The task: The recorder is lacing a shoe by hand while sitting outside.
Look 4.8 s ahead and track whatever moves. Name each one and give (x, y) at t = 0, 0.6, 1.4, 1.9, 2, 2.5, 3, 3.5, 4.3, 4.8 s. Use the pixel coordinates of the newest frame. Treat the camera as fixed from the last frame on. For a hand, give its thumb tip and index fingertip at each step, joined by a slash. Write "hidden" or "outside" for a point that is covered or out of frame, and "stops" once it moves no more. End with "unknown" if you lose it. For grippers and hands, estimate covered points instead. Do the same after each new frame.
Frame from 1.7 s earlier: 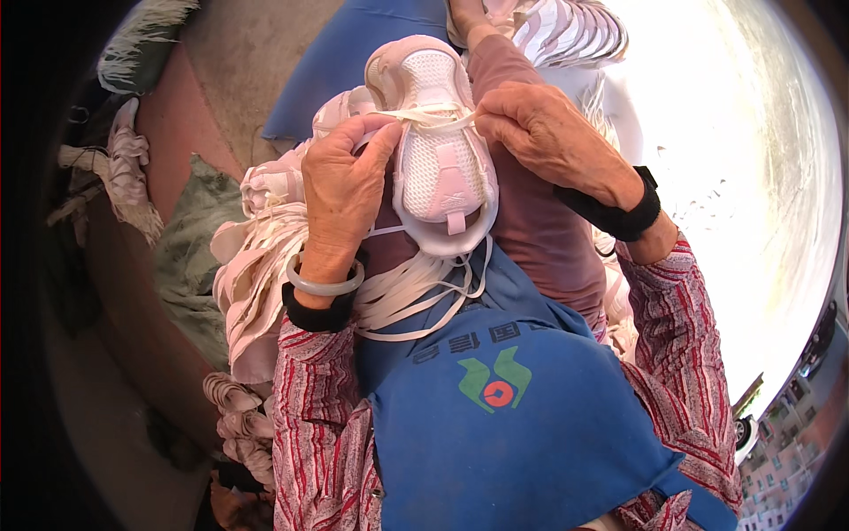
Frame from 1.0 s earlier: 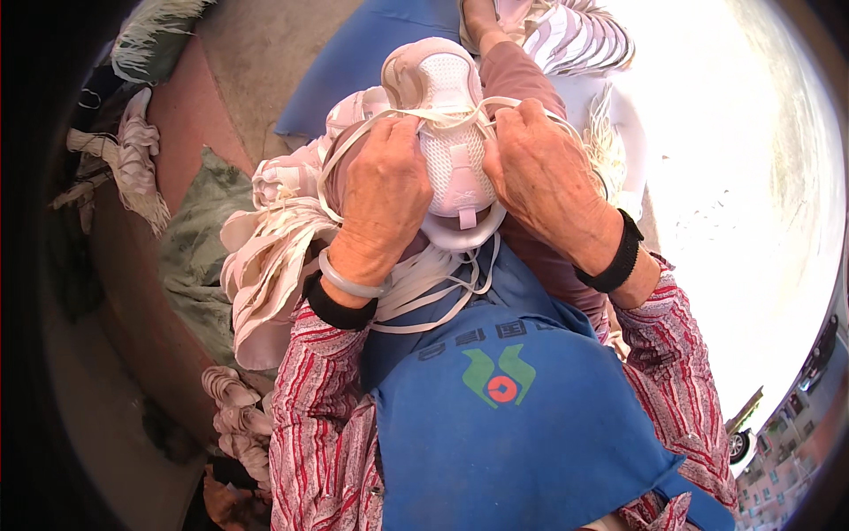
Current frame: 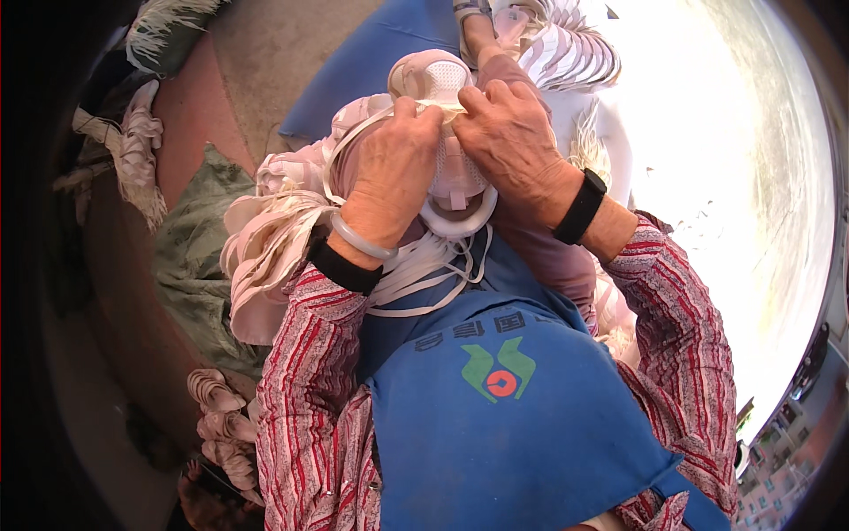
flat white shoelace: (443, 106) (437, 121) (465, 164) (483, 177) (494, 180) (450, 157) (461, 170) (453, 181) (462, 193) (461, 195)
left hand: (425, 136)/(432, 121) (543, 280)/(551, 272) (481, 160)/(514, 185) (533, 325)/(528, 328) (512, 295)/(517, 301) (459, 166)/(478, 182) (467, 188)/(467, 205) (450, 211)/(451, 225) (447, 191)/(454, 198) (446, 189)/(456, 206)
right hand: (470, 136)/(476, 130) (462, 164)/(462, 158) (609, 349)/(597, 346) (485, 182)/(460, 198) (498, 191)/(481, 213) (482, 244)/(493, 247) (495, 132)/(497, 117) (490, 126)/(487, 134) (504, 157)/(481, 117) (498, 166)/(466, 123)

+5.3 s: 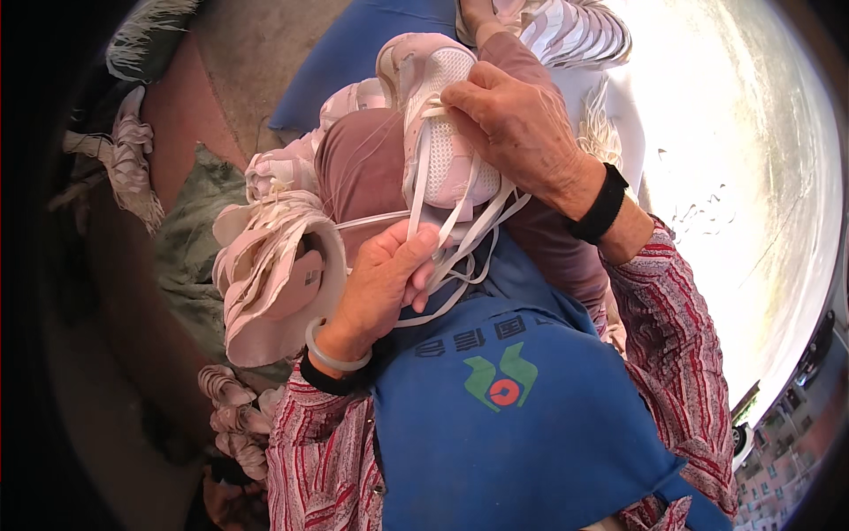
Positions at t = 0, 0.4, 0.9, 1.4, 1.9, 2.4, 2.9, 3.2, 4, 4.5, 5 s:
flat white shoelace: (443, 212) (449, 218) (450, 224) (423, 223) (442, 215) (447, 128) (452, 125) (440, 143) (432, 172) (443, 196) (453, 187)
left hand: (426, 225)/(447, 241) (447, 245)/(471, 265) (453, 256)/(476, 275) (403, 267)/(423, 290) (445, 287)/(452, 302) (426, 131)/(422, 112) (435, 124)/(421, 123) (422, 113)/(408, 121) (407, 139)/(392, 148) (432, 218)/(427, 227) (442, 189)/(453, 211)
right hand: (455, 112)/(453, 98) (438, 125)/(437, 115) (443, 126)/(438, 109) (459, 153)/(450, 133) (490, 156)/(474, 127) (480, 160)/(453, 117) (483, 165)/(479, 119) (488, 170)/(483, 126) (484, 215)/(491, 204) (494, 203)/(500, 191) (489, 211)/(489, 202)

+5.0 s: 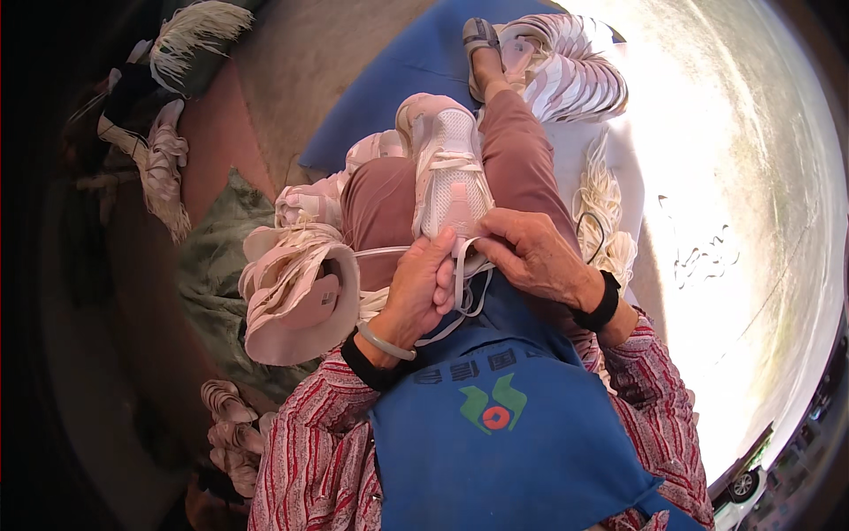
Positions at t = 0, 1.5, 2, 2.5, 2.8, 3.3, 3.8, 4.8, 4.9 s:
pink and white mesh shoe upper: (451, 183) (455, 194) (454, 191) (445, 188) (440, 189) (435, 188) (450, 183) (467, 189) (463, 190)
flat white shoelace: (455, 226) (443, 238) (445, 232) (468, 232) (469, 232) (481, 211) (446, 205) (468, 172) (464, 172)
left hand: (446, 227)/(454, 247) (436, 250)/(459, 251) (443, 276)/(448, 269) (509, 328)/(497, 325) (503, 326)/(489, 332) (478, 344)/(471, 351) (369, 286)/(388, 312) (120, 324)/(123, 309) (120, 322)/(121, 303)
right hand: (483, 246)/(484, 239) (416, 371)/(413, 359) (480, 277)/(464, 259) (489, 235)/(483, 237) (476, 244)/(467, 249) (470, 204)/(446, 212) (463, 241)/(449, 260) (587, 174)/(581, 179) (589, 172)/(585, 176)

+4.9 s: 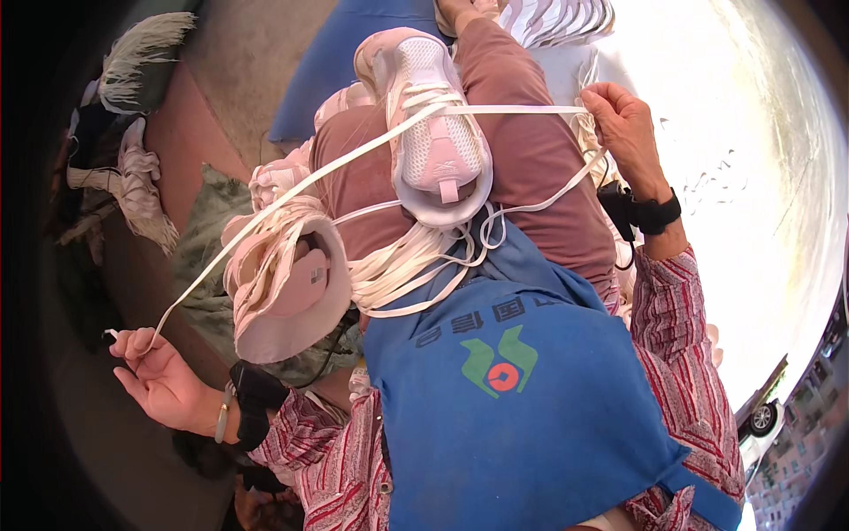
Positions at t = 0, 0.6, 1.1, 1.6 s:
left hand: (119, 367)/(115, 348) (373, 132)/(377, 131) (363, 162)/(356, 174) (385, 166)/(390, 169)
right hand: (585, 95)/(580, 99) (530, 220)/(514, 203) (568, 186)/(567, 181) (539, 210)/(528, 196)

